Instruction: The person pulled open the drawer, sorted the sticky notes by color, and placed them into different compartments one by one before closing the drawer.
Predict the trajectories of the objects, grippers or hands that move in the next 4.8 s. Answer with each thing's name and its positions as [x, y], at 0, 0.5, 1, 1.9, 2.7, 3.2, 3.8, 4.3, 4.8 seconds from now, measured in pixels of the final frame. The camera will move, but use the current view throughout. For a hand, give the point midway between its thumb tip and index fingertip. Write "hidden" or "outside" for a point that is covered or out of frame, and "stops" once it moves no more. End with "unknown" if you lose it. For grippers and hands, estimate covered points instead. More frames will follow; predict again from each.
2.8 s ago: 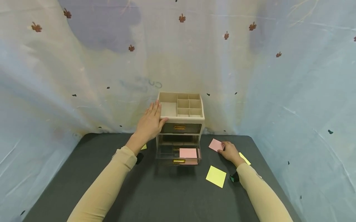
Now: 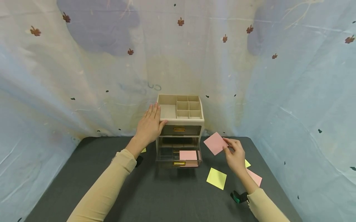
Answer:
pink sticky note pad: [216, 143] [211, 142] [198, 143] [178, 150] [171, 154] [168, 155] stops
right hand: [222, 143] [217, 142] [204, 142] [183, 148] [174, 151] [170, 152] stops

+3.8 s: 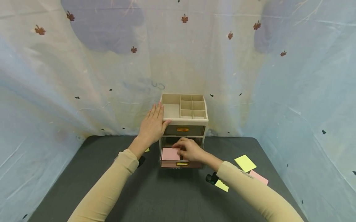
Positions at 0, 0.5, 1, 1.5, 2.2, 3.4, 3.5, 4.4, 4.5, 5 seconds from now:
pink sticky note pad: [259, 178] [259, 178] [259, 178] [259, 178] [259, 178] [259, 178] [259, 178] [255, 185] stops
right hand: [172, 151] [172, 152] [171, 153] [172, 148] [184, 143] [233, 155] [236, 157] [254, 174] [255, 176] [255, 179]

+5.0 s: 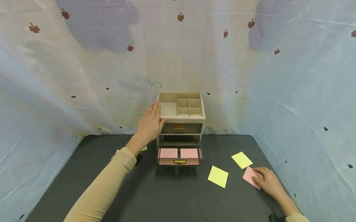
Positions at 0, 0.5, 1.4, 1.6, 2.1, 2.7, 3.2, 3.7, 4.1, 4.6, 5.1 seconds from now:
pink sticky note pad: [252, 178] [252, 178] [253, 178] [251, 176] [247, 167] [236, 156] [222, 151] [208, 148] [199, 144] [187, 145] [182, 150]
right hand: [251, 174] [251, 174] [253, 170] [252, 168] [248, 159] [239, 148] [224, 143] [209, 140] [200, 137] [186, 140] [178, 145]

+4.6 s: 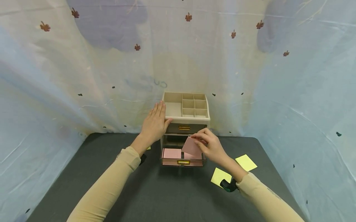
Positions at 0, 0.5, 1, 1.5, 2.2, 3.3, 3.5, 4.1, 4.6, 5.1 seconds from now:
pink sticky note pad: [192, 146] [187, 151] stops
right hand: [190, 140] [182, 146] [178, 150] [177, 148] [178, 149] [180, 141] [183, 140] [184, 156] [181, 170] [180, 167]

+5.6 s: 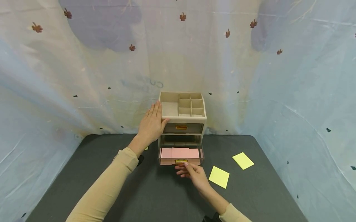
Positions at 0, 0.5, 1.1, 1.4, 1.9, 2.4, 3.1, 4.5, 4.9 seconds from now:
translucent drawer with gold handle: [181, 155] [181, 153] [181, 150] [180, 148] [180, 145] [180, 142] [180, 140] stops
right hand: [178, 164] [178, 161] [179, 158] [178, 156] [178, 152] [178, 147] [178, 143] [178, 145] [176, 153]

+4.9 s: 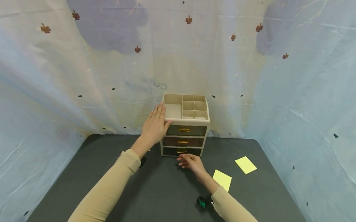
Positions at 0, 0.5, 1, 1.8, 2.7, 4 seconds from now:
translucent drawer with gold handle: [182, 152] [182, 151] [182, 151] [182, 153] [182, 161] [182, 169]
right hand: [179, 155] [180, 155] [181, 152] [181, 156] [181, 165] [181, 177]

